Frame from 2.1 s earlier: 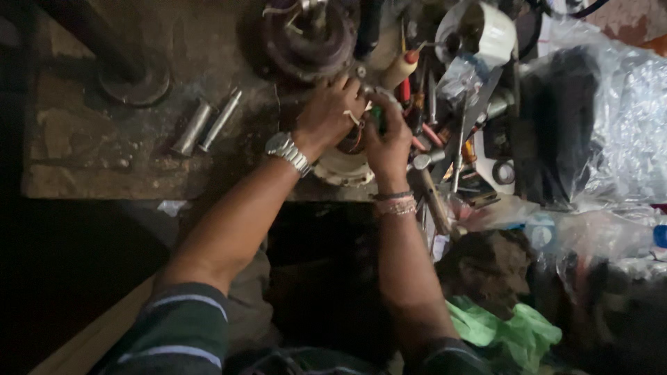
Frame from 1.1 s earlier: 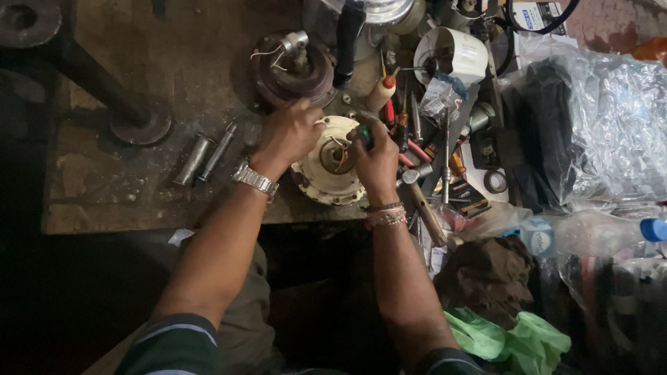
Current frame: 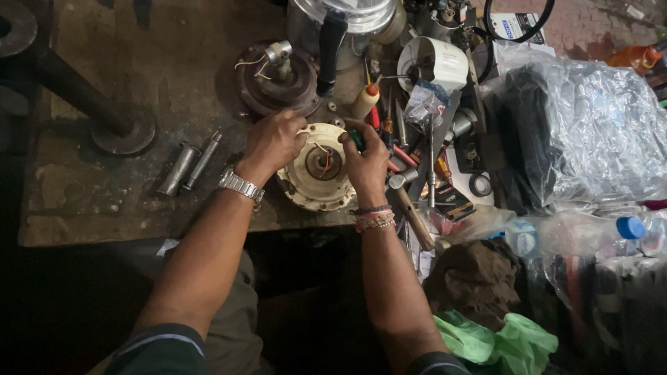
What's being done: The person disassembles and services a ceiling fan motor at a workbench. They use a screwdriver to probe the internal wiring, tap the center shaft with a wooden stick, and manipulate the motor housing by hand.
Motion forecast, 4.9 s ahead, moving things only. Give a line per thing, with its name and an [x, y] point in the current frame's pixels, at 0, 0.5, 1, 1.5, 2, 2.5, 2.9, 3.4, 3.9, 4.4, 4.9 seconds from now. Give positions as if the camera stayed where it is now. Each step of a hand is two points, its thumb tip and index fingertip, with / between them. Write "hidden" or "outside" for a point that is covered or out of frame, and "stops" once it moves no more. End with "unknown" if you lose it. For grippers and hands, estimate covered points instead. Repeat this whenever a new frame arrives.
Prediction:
green-handled screwdriver: [354, 138] [355, 137] [354, 137] [353, 137] [371, 132] [404, 161] [378, 154] [349, 170] [354, 148] [348, 146] [350, 145]
left hand: [306, 136]/[300, 129] [306, 137]/[301, 129] [307, 136]/[302, 129] [308, 137]/[304, 127] [316, 173]/[323, 129] [319, 171]/[314, 127] [312, 163]/[318, 126] [319, 161]/[322, 145] [311, 132]/[307, 132] [325, 138]/[326, 132] [314, 131]/[314, 132]
right hand: [345, 136]/[350, 122] [346, 134]/[349, 122] [343, 135]/[347, 122] [344, 135]/[347, 121] [358, 131]/[366, 118] [399, 162]/[395, 156] [393, 150]/[383, 146] [332, 169]/[336, 152] [332, 139]/[333, 140] [331, 144]/[328, 143] [340, 143]/[333, 142]

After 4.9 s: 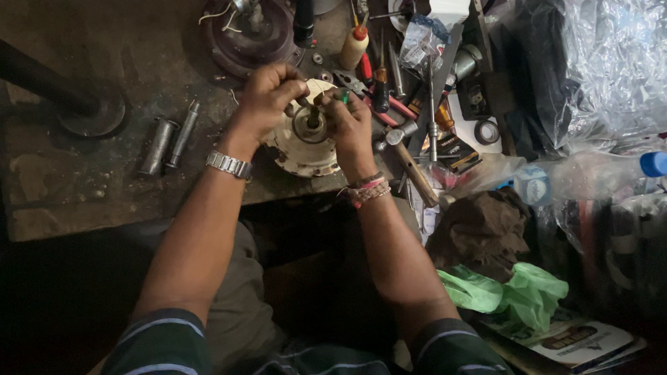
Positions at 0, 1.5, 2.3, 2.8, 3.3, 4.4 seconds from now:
green-handled screwdriver: [343, 99] [394, 87] [375, 109] [377, 104] [380, 97] [362, 137]
left hand: [302, 87]/[303, 88] [285, 86]/[289, 67] [291, 124]/[273, 92] [308, 112]/[308, 91] [316, 112]/[310, 102] [317, 107]/[299, 101]
right hand: [332, 98]/[325, 98] [381, 79]/[385, 66] [365, 109]/[367, 94] [368, 103]/[372, 89] [366, 93]/[374, 83] [353, 140]/[363, 127]

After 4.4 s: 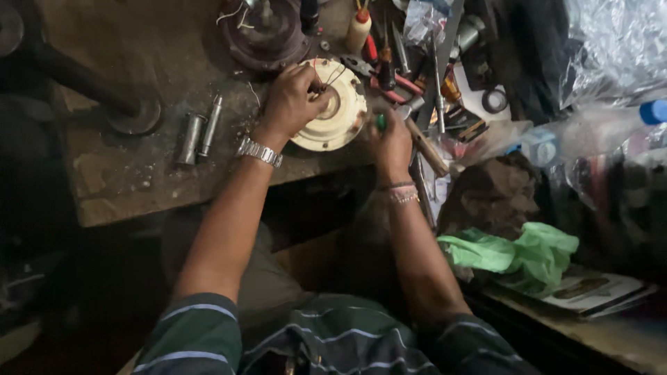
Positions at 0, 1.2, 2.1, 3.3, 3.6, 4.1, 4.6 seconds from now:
green-handled screwdriver: [379, 122] [376, 136] [373, 128] [360, 110] [356, 108] [348, 108] [345, 91]
left hand: [333, 94]/[316, 90] [338, 113]/[322, 84] [342, 98]/[337, 89] [333, 96]/[326, 90] stops
right hand: [370, 125]/[380, 112] [365, 138]/[370, 132] [370, 129]/[370, 119] [359, 112]/[357, 103] [358, 109]/[355, 102] [349, 113]/[347, 106] [355, 95]/[342, 93]

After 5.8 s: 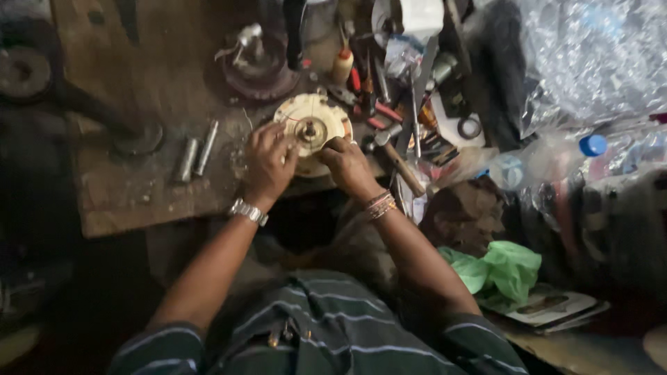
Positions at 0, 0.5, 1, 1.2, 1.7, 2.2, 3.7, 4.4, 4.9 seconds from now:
green-handled screwdriver: hidden [345, 176] [339, 149] [337, 145] [328, 140] [327, 134] [318, 190] [334, 146] [331, 144]
left hand: [298, 145]/[293, 139] [315, 151]/[304, 143] [318, 123]/[314, 117] [317, 121]/[314, 118] [317, 122]/[314, 119] [317, 124]/[314, 118] [300, 140]/[299, 122] [318, 124]/[312, 121] [318, 124]/[310, 121]
right hand: [327, 159]/[317, 156] [336, 179]/[334, 168] [333, 151]/[334, 141] [331, 146]/[332, 137] [328, 146]/[327, 135] [332, 139]/[329, 131] [320, 185]/[315, 178] [330, 149]/[332, 139] [327, 149]/[329, 139]

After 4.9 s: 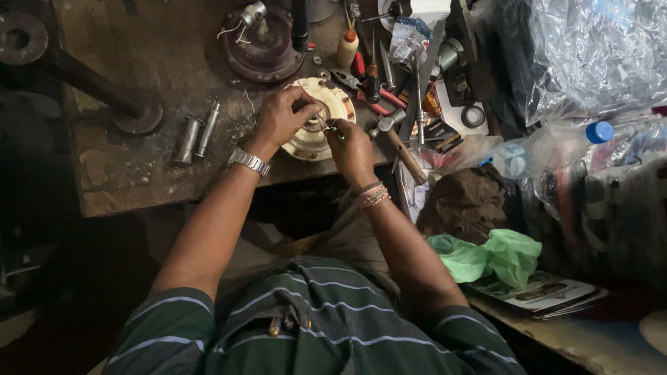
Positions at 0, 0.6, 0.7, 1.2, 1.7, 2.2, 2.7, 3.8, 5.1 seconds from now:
green-handled screwdriver: [332, 128] [330, 125] [328, 125] [330, 128] [326, 126] [328, 116] [328, 111] [315, 143] [336, 211]
left hand: [319, 107]/[312, 104] [320, 108]/[314, 104] [321, 107]/[312, 103] [321, 109]/[308, 104] [320, 107]/[310, 101] [318, 109]/[314, 103] [321, 108]/[314, 103] [304, 146]/[303, 137] [305, 170]/[308, 161]
right hand: [328, 132]/[330, 122] [330, 129]/[330, 121] [329, 130]/[332, 123] [331, 134]/[332, 124] [326, 129]/[328, 121] [333, 122]/[330, 116] [340, 122]/[327, 112] [324, 151]/[314, 147] [331, 214]/[333, 207]

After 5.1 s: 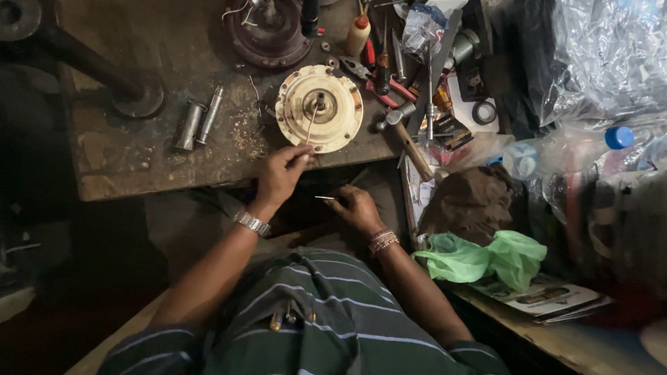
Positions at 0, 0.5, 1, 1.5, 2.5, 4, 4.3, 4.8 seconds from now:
cream ceiling fan motor: [319, 108] [318, 108] [317, 108] [316, 112] [339, 108] stops
left hand: [307, 156]/[311, 147] [295, 157]/[300, 149] [307, 149]/[283, 127] [271, 115]/[254, 93] [309, 136]/[295, 111] [281, 138]/[243, 110] stops

